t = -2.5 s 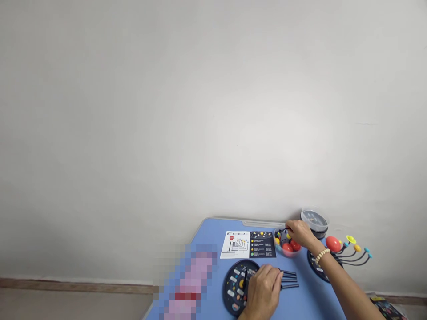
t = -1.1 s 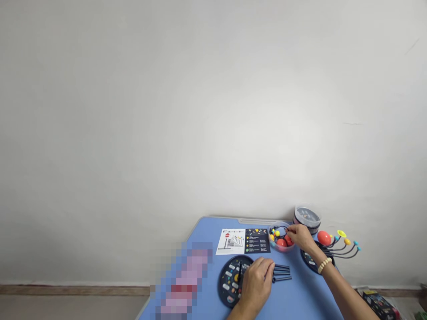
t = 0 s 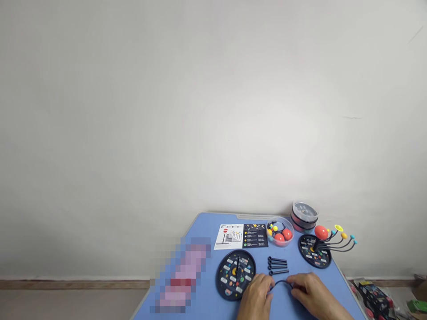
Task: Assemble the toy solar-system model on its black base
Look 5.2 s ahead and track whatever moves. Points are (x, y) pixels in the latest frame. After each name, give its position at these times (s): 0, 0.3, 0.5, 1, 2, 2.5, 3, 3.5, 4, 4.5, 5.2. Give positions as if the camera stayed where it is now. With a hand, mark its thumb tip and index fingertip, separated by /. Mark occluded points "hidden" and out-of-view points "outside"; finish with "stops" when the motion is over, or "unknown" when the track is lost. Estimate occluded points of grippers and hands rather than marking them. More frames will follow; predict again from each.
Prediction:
long curved black rod: (282, 281) (283, 280) (282, 282) (284, 280) (282, 253) (277, 248) stops
left hand: (263, 299)/(274, 292) (264, 295)/(274, 295) (263, 295)/(272, 294) (260, 291)/(272, 290) (267, 259)/(276, 260) (261, 257)/(271, 252) (261, 257)/(271, 253) (267, 265)/(273, 267) (265, 276)/(273, 282) stops
right hand: (295, 292)/(285, 292) (296, 290)/(283, 286) (296, 289)/(283, 285) (305, 291)/(294, 293) (298, 261)/(292, 265) (294, 257)/(284, 254) (292, 255)/(284, 255) (294, 251)/(289, 251) (295, 259)/(288, 259) (295, 258)/(287, 257) (274, 228)/(275, 222)

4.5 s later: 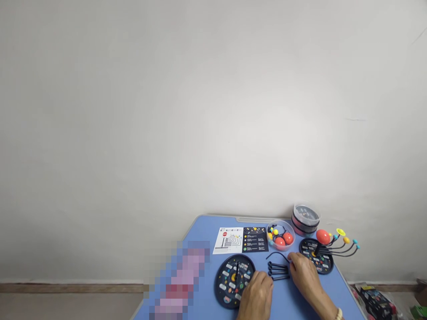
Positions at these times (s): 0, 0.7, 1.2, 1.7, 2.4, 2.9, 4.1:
curved black rod: hidden hidden hidden hidden (277, 226) (282, 227) (295, 301)
left hand: (267, 285)/(274, 292) (267, 283)/(274, 290) (268, 286)/(275, 291) (268, 286)/(274, 292) (267, 286)/(274, 290) (270, 274)/(273, 265) (282, 300)/(285, 305)
right hand: (296, 263)/(288, 263) (275, 232)/(276, 225) (277, 233)/(277, 227) (276, 236)/(275, 229) (273, 230)/(273, 224) (279, 231)/(278, 231) (300, 288)/(296, 286)

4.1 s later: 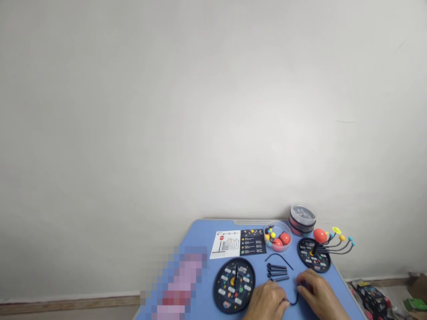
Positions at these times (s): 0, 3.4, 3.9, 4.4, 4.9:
curved black rod: (295, 302) (295, 290) stops

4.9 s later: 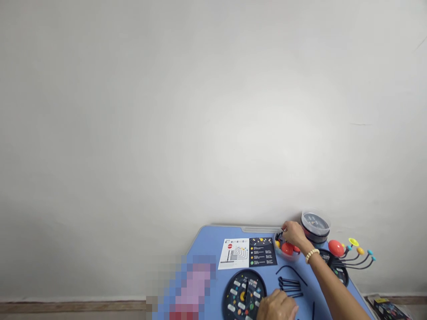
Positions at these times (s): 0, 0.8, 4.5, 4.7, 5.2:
curved black rod: (282, 235) (292, 286) hidden hidden hidden
left hand: (297, 302)/(291, 311) (289, 296)/(294, 303) unknown
right hand: (279, 231)/(282, 226) (299, 292)/(299, 292) (287, 242)/(287, 236) (286, 242)/(287, 236) unknown

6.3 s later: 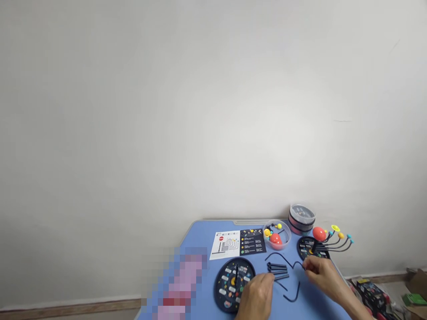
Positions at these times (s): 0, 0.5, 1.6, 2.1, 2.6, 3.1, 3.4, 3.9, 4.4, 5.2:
curved black rod: (282, 285) (279, 280) (280, 276) (284, 278) (286, 284) (283, 292) (282, 293) (279, 298) stops
short curved black rod: (297, 262) (292, 280) (283, 284) (288, 285) (296, 285) (292, 288) (295, 291) (292, 293) (292, 308) (283, 303)
left hand: (267, 280)/(276, 286) (268, 276)/(274, 286) (269, 279)/(275, 288) (277, 286)/(283, 293) (275, 295)/(280, 292) (262, 296)/(273, 294) (259, 299)/(269, 297) (257, 304)/(266, 302) (253, 305)/(265, 304) (263, 301)/(270, 304)
right hand: (310, 272)/(304, 274) (303, 282)/(296, 291) (298, 286)/(290, 290) (291, 278)/(286, 278) (299, 284)/(295, 287) (301, 286)/(297, 287) (304, 287)/(301, 285) (302, 291)/(297, 295) (304, 302)/(299, 312) (288, 297)/(282, 304)

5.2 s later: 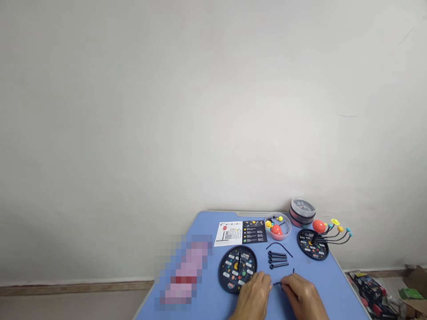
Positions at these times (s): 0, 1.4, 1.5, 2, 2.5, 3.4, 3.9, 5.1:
curved black rod: (276, 284) hidden hidden hidden hidden (285, 278) stops
short curved black rod: (282, 287) hidden hidden hidden hidden (283, 275) stops
left hand: (263, 284)/(270, 288) (278, 283)/(285, 289) (274, 281)/(283, 287) (269, 287)/(277, 291) (279, 283)/(283, 292) (280, 310)/(282, 282) (284, 319)/(284, 281) (274, 306)/(278, 276)
right hand: (286, 282)/(280, 288) (294, 287)/(288, 289) (295, 287)/(288, 288) (292, 293)/(284, 290) (295, 284)/(287, 290) (296, 298)/(285, 278) (290, 315)/(282, 287) (291, 312)/(284, 284)

